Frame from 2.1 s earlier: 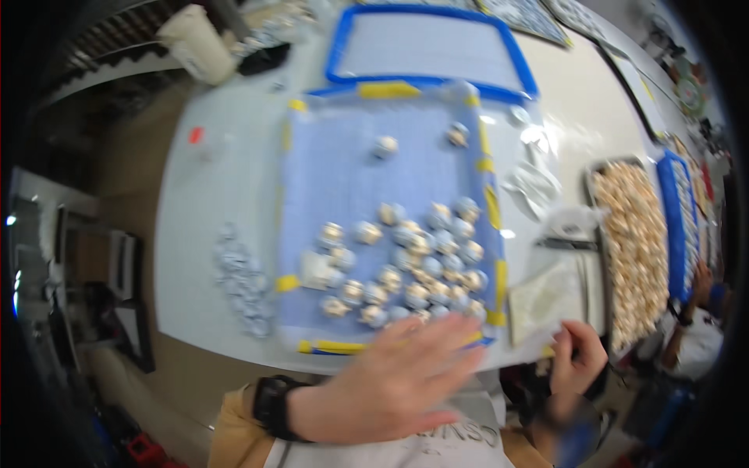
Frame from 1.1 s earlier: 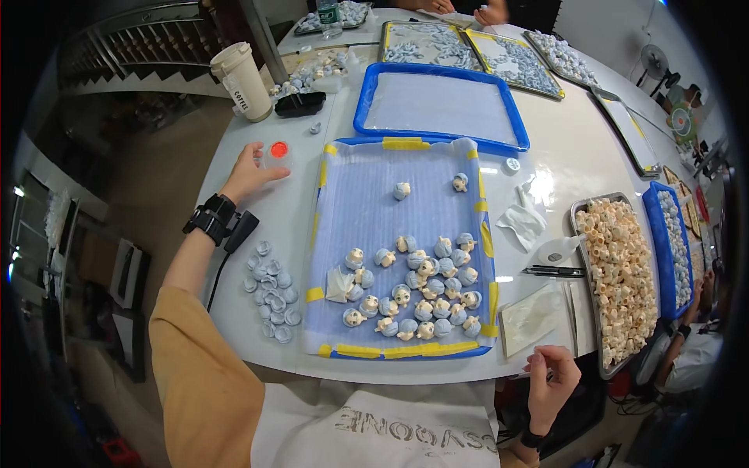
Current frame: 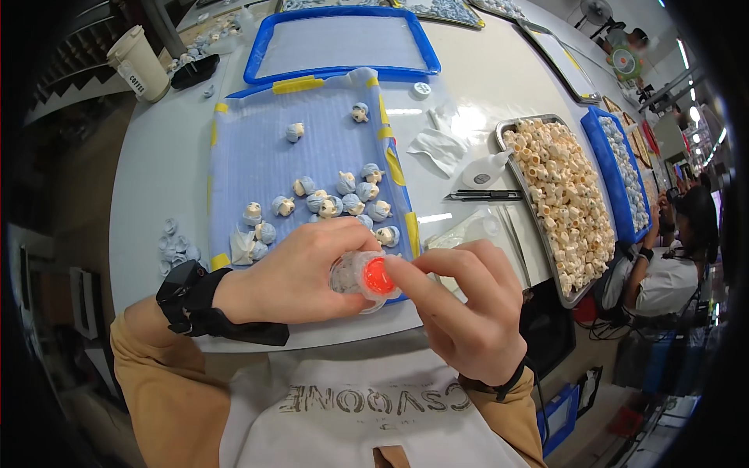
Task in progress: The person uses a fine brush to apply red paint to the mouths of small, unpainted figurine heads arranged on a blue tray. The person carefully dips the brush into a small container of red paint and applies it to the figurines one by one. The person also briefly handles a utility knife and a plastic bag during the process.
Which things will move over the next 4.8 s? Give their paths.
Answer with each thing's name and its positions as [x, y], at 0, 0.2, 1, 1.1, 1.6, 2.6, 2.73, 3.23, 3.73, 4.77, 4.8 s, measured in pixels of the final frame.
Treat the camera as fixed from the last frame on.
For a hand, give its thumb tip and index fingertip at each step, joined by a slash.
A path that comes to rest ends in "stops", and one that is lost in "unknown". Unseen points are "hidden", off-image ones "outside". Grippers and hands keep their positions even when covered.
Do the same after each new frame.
clear plastic cup with red paint on top: [364, 277] [380, 241] [423, 171] stops
black utility knife: [486, 194] [486, 194] [479, 193] [482, 196] [520, 198] [512, 305] [500, 310] [476, 313] [475, 313] [501, 315] [503, 314]
left hand: [370, 302]/[374, 262] [379, 260]/[383, 220] [399, 187]/[428, 123] [388, 192]/[418, 113] [409, 385]/[437, 331] [424, 355]/[450, 313] [425, 355]/[450, 314] [422, 355]/[450, 314] [423, 352]/[444, 315] stops
right hand: [423, 298]/[406, 256] [479, 295]/[490, 268] [503, 204]/[497, 186] [501, 208]/[498, 192] [528, 209]/[535, 195] [510, 330]/[511, 306] [503, 336]/[504, 310] [495, 345]/[487, 309] [493, 340]/[487, 309] [506, 328]/[508, 319] [507, 329]/[508, 319]

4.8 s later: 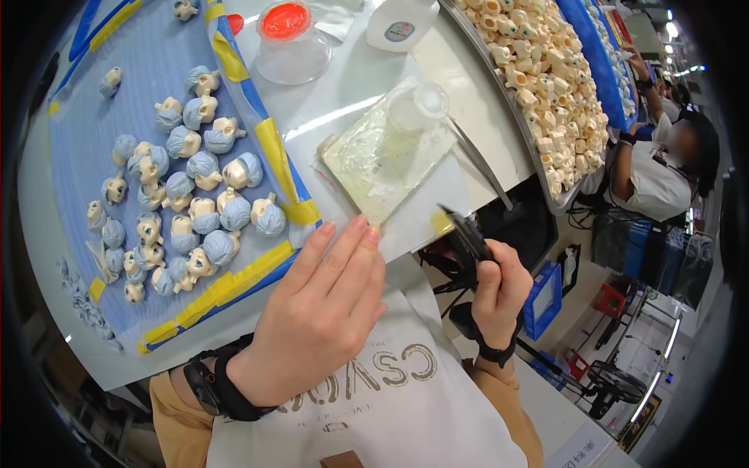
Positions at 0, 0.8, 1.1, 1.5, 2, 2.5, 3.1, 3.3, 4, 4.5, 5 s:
black utility knife: [470, 241] [443, 275] [425, 327] [400, 358] [383, 344] [340, 260] [323, 363] [329, 356] [276, 297] [285, 340] [290, 343]
metal tweezers: [481, 161] [481, 161] [481, 161] [481, 161] [481, 161] [481, 161] [481, 161] [481, 161] [481, 161] [465, 328] [407, 321]
left hand: [365, 310]/[375, 262] [368, 311]/[371, 262] [373, 317]/[375, 260] [418, 373]/[427, 292] [389, 368]/[399, 300] [352, 308]/[389, 247] [347, 429]/[433, 339] [349, 430]/[439, 347] [263, 319]/[326, 332] [294, 369]/[318, 324] [349, 373]/[315, 337]
right hand: [478, 257]/[477, 241] [439, 296]/[430, 272] [430, 312]/[441, 283] [424, 305]/[418, 301] [418, 316]/[406, 298] [375, 305]/[365, 270] [381, 331]/[383, 334] [374, 339]/[384, 336] [500, 177]/[509, 153] [446, 321]/[482, 300] [405, 307]/[405, 305]

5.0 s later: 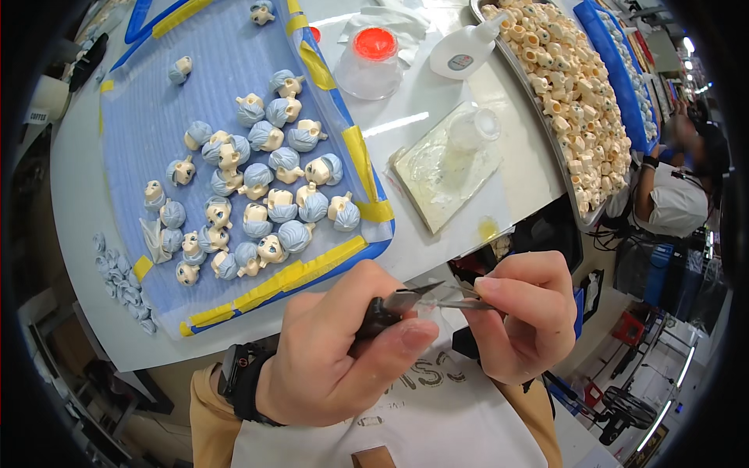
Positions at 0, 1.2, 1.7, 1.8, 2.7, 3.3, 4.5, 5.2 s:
black utility knife: [378, 315] [393, 275] [358, 337] [368, 341] [401, 305] [468, 305] [445, 304] [446, 328]
metal tweezers: [470, 302] [449, 266] [440, 298] [442, 300] [470, 299] [513, 308] [477, 306] [474, 308]
left hand: [438, 332]/[393, 314] [392, 296]/[397, 234] [371, 346]/[368, 283] [383, 350]/[382, 287] [396, 324]/[416, 262] [442, 320]/[474, 279] [502, 315]/[475, 324] [494, 317]/[470, 326]
right hand: [462, 297]/[476, 283] [459, 302]/[449, 252] [463, 324]/[450, 299] [461, 324]/[452, 301] [467, 305]/[468, 279] [507, 329]/[514, 306] [484, 328]/[482, 311] [483, 327]/[481, 313]

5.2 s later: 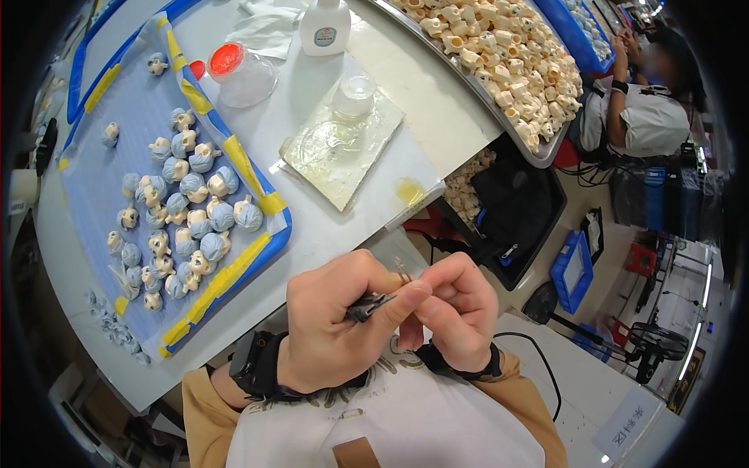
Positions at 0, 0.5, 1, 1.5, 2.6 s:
black utility knife: [362, 309] [371, 275] [383, 278] [386, 269] [321, 301]
metal tweezers: [406, 281] [444, 275] [444, 273] [453, 278] [393, 296]
left hand: [418, 288]/[392, 303] [404, 297]/[387, 265] [387, 292]/[385, 262] [381, 284]/[380, 255] [326, 320]/[310, 289]
right hand: [420, 300]/[416, 285] [428, 293]/[449, 267] [425, 286]/[435, 260] [441, 288]/[445, 266] [376, 322]/[378, 306]

